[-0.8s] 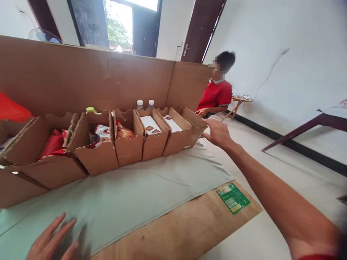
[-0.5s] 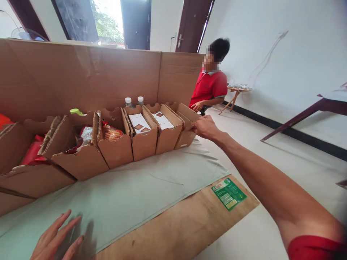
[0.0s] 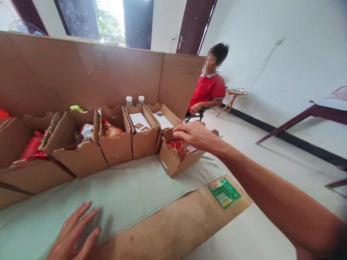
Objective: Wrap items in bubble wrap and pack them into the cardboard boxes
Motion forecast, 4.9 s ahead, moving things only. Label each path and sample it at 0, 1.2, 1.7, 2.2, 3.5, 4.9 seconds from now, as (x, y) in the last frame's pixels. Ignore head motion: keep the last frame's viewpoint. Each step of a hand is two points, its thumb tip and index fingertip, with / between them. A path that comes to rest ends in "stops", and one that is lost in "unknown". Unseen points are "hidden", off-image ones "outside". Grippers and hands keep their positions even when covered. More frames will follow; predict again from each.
bubble wrap sheet: hidden hidden outside outside (123, 218) (113, 218)
left hand: (96, 229)/(101, 212) (83, 241)/(89, 216) outside unknown

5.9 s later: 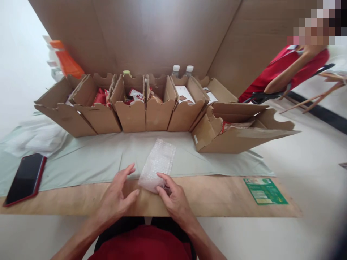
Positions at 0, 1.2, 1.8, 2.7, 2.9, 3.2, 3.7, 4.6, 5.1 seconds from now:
bubble wrap sheet: (157, 166) (157, 165) (158, 164) (158, 168) (160, 170) (162, 178) (157, 190) (157, 173) (155, 180)
left hand: (135, 188)/(134, 166) (142, 176)/(144, 166) (144, 172)/(149, 164) (148, 173)/(152, 163) (150, 168)/(153, 160) (155, 170)/(161, 169) (145, 176)/(153, 166) (146, 160)/(153, 155) (151, 181)/(163, 175)
right hand: (158, 187)/(154, 174) (162, 190)/(158, 178) (161, 179)/(157, 171) (163, 181)/(156, 177) (165, 184)/(155, 181) (166, 192)/(159, 183) (171, 166)/(169, 169) (169, 145)/(167, 144) (164, 156)/(160, 147)

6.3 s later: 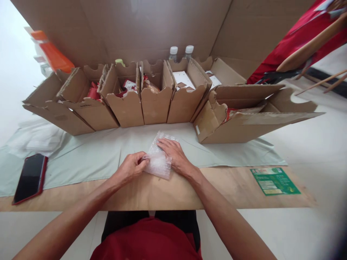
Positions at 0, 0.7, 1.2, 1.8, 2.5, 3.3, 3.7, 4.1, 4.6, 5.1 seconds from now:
cardboard box with red and pink snack packets: (241, 117) (241, 117) (241, 117) (241, 117) (241, 117) (241, 117) (241, 117) (241, 117) (241, 117) (241, 134)
bubble wrap sheet: (161, 157) (163, 153) (163, 156) (163, 163) (163, 172) (269, 157) (323, 92) (242, 117) (238, 121) (215, 144)
left hand: (147, 161)/(145, 166) (150, 157)/(151, 154) (151, 161)/(157, 155) (153, 162)/(158, 159) (161, 171)/(161, 164) (211, 142)/(222, 126) (235, 128)/(243, 131) (234, 128)/(246, 130) (209, 140)/(209, 113) (200, 166)/(190, 141)
right hand: (163, 150)/(155, 145) (164, 176)/(156, 170) (170, 168)/(165, 161) (170, 167)/(165, 162) (166, 174)/(161, 173) (303, 146)/(297, 141) outside (251, 113)/(245, 115) (327, 114)/(325, 109) (262, 152)/(267, 151)

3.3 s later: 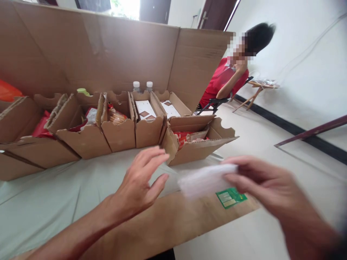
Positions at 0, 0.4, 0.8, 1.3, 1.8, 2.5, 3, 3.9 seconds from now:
cardboard box with red and pink snack packets: (196, 142) (196, 142) (196, 142) (196, 142) (191, 156) (127, 167) (164, 140) (197, 116)
bubble wrap sheet: (206, 181) (228, 126) (190, 142) (187, 145) (174, 168) (110, 186) hidden hidden
left hand: (164, 172)/(170, 156) (185, 153)/(191, 154) (184, 152)/(193, 154) (169, 164)/(165, 140) (162, 194)/(152, 168) (108, 207)/(100, 177) (208, 204)/(193, 161) (162, 205)/(166, 187)
right hand: (222, 170)/(220, 164) (241, 116)/(242, 120) (195, 138)/(192, 140) (236, 138)/(236, 133) (207, 171)/(212, 167) (160, 180)/(163, 173) unknown

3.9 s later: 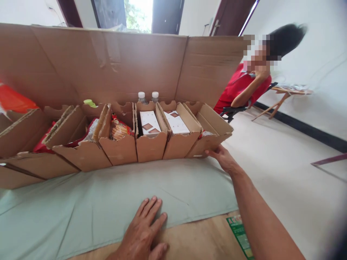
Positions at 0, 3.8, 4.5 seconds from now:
cardboard box with red and pink snack packets: (207, 131) hidden (193, 132)
bubble wrap sheet: hidden outside (93, 241)
left hand: (160, 240)/(167, 216) outside (56, 258)/(52, 230)
right hand: (205, 151)/(207, 143) outside/(87, 218) (117, 225)/(119, 217)

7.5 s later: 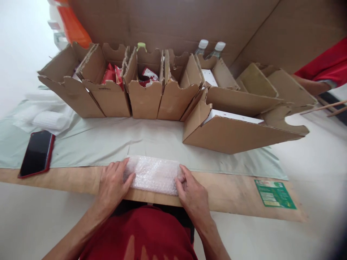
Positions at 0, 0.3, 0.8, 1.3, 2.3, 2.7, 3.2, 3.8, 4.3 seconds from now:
bubble wrap sheet: (155, 175) (153, 174) (161, 176) (163, 172) (160, 164) (161, 163) (161, 169) (159, 172) (204, 183)
left hand: (130, 170)/(128, 160) (124, 170)/(120, 170) (140, 150)/(144, 139) (143, 196)/(159, 186) (147, 178)/(154, 169) (149, 177)/(158, 173) (151, 167)/(156, 161) (150, 168)/(146, 150) (183, 172)/(183, 144)
right hand: (181, 178)/(180, 167) (178, 169)/(181, 162) (179, 191)/(183, 172) (175, 185)/(168, 179) (166, 171)/(168, 158) (170, 170)/(170, 157) (169, 173)/(162, 163) (166, 174)/(165, 171) (220, 184)/(210, 177)

